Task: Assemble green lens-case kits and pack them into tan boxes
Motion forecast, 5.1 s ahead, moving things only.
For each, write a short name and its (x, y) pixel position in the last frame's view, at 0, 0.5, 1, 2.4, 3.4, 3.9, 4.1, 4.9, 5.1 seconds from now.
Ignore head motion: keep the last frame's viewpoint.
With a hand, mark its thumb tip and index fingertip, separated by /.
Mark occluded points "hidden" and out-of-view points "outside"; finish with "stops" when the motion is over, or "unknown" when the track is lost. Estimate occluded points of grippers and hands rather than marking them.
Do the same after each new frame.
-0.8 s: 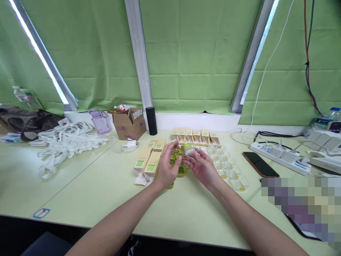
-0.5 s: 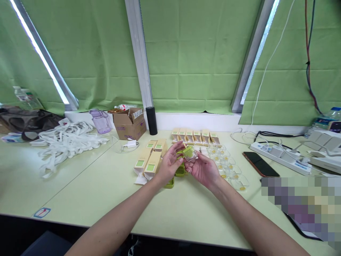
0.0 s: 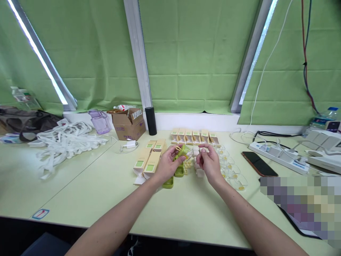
clear case with green lid and yellow loop: (182, 152) (190, 172) (192, 179) stops
tan box with green label: (174, 136) (174, 136) (174, 136) (172, 127) (205, 137) (190, 149) (186, 148) (176, 135) (184, 142)
left hand: (187, 156)/(183, 146) (193, 184)/(192, 171) (193, 190)/(194, 176) (170, 131)/(174, 128) (185, 155)/(187, 140) (177, 153)/(184, 149) (173, 153)/(180, 153) (176, 146)/(173, 137) (179, 147)/(172, 135)
right hand: (200, 146)/(200, 147) (207, 144)/(207, 144) (205, 146)/(205, 145) (202, 147)/(202, 145) (202, 143)/(202, 138) (197, 157)/(198, 143) (198, 152)/(201, 139) (196, 160)/(196, 149) (195, 162)/(192, 146)

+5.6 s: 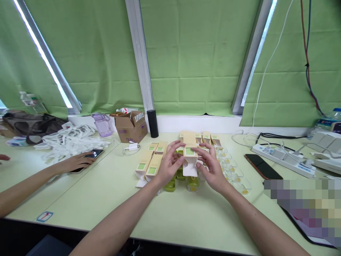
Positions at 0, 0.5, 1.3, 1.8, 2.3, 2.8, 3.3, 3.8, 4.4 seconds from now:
tan box with green label: (190, 149) (189, 152) (191, 154) (189, 153) (188, 153) (189, 152) (189, 150) (183, 146) (179, 149)
left hand: (185, 157)/(186, 146) (189, 159)/(187, 150) (192, 166)/(189, 145) (188, 159)/(185, 147) unknown
right hand: (196, 161)/(192, 150) (195, 159)/(192, 149) (195, 156)/(194, 148) (194, 160)/(192, 150) (192, 162)/(191, 149) (193, 159)/(191, 150) (194, 159)/(191, 149) (192, 167)/(192, 148) (195, 177)/(194, 172)

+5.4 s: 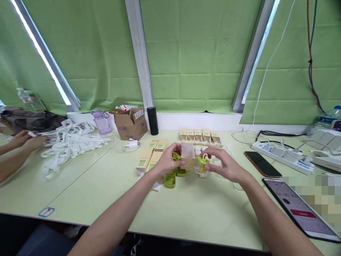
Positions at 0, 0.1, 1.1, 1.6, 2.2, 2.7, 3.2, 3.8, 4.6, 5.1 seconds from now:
clear case with green lid and yellow loop: (201, 166) (206, 160) (205, 157) (200, 161) (198, 165) (193, 171) (192, 175) (191, 177) (194, 177) hidden
tan box with green label: (187, 158) (190, 165) (193, 182) stops
left hand: (186, 163)/(184, 150) (188, 173)/(186, 158) (190, 175)/(188, 165) (192, 169)/(197, 170) (184, 172)/(194, 160) (184, 174)/(193, 158) (184, 174)/(194, 156) (186, 173)/(194, 157) (190, 172)/(192, 160) (189, 174)/(191, 156)
right hand: (202, 166)/(201, 162) (208, 160)/(206, 158) (210, 158)/(207, 153) (203, 163)/(201, 157) (197, 166)/(199, 166) (197, 174)/(194, 172) (199, 170)/(196, 178) (196, 171)/(192, 175) (201, 170)/(197, 156) (198, 172)/(197, 157)

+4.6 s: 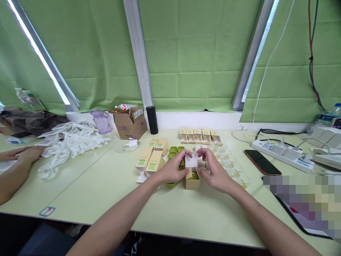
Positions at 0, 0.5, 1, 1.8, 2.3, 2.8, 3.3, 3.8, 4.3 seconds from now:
left hand: (189, 171)/(192, 159) (189, 173)/(190, 155) (186, 172)/(189, 171) (188, 177)/(186, 179) (187, 177)/(183, 181) (187, 178)/(182, 181) (189, 179)/(181, 183) (179, 170)/(184, 171) (181, 171)/(191, 166)
right hand: (200, 169)/(197, 155) (198, 171)/(197, 156) (201, 175)/(197, 169) (201, 178)/(200, 178) (201, 179)/(202, 182) (201, 180)/(203, 184) (201, 181)/(201, 185) (203, 179)/(199, 170) (196, 186)/(193, 166)

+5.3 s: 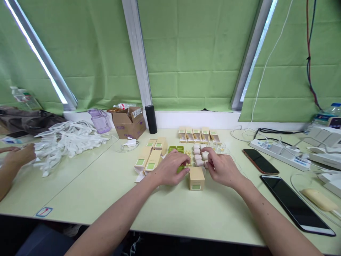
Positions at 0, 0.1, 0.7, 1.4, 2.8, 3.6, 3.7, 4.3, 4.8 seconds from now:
tan box with green label: (197, 179) (196, 179) (184, 140) (173, 136) (171, 132) stops
green square lid: hidden hidden (169, 179) (169, 179) (169, 179) (170, 180) (170, 179) (194, 153) (194, 157)
left hand: (188, 170)/(188, 168) (195, 179)/(194, 166) (185, 145)/(187, 135) (172, 137)/(173, 132) (174, 143)/(176, 133) (167, 183)/(165, 187) (167, 184)/(166, 189) (187, 159)/(191, 160) (187, 166)/(195, 156)
right hand: (211, 164)/(203, 153) (212, 162)/(205, 150) (213, 159)/(207, 147) (210, 164)/(201, 151) (205, 166)/(197, 153) (201, 167)/(197, 165) (201, 167)/(197, 165) (199, 161)/(198, 148) (195, 163)/(196, 154)

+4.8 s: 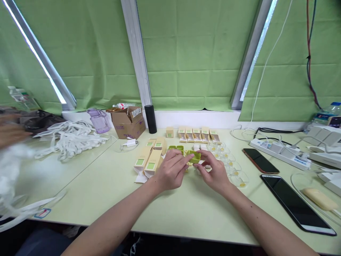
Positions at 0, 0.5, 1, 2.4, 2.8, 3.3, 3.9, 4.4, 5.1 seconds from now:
green square lid: (194, 157) (195, 159) (192, 157) (182, 149) (183, 150) (182, 149) (187, 154) (189, 156) (192, 161)
small yellow loop handle: (187, 170) (187, 170) (187, 170) (187, 170) (187, 170) (195, 163) (202, 153) (197, 153) (195, 162)
left hand: (187, 166)/(195, 156) (193, 165)/(192, 152) (193, 163)/(188, 157) (182, 155)/(183, 144) (184, 157)/(183, 144) (184, 155)/(180, 144) (190, 160)/(185, 148) (192, 164)/(188, 151) (194, 170)/(192, 155)
right hand: (195, 163)/(195, 153) (198, 157)/(196, 167) (195, 162)/(194, 154) (190, 176)/(188, 178) (193, 175)/(188, 178) (196, 161)/(195, 162) (204, 151)/(201, 153) (199, 156)/(199, 154) (199, 163)/(195, 163)

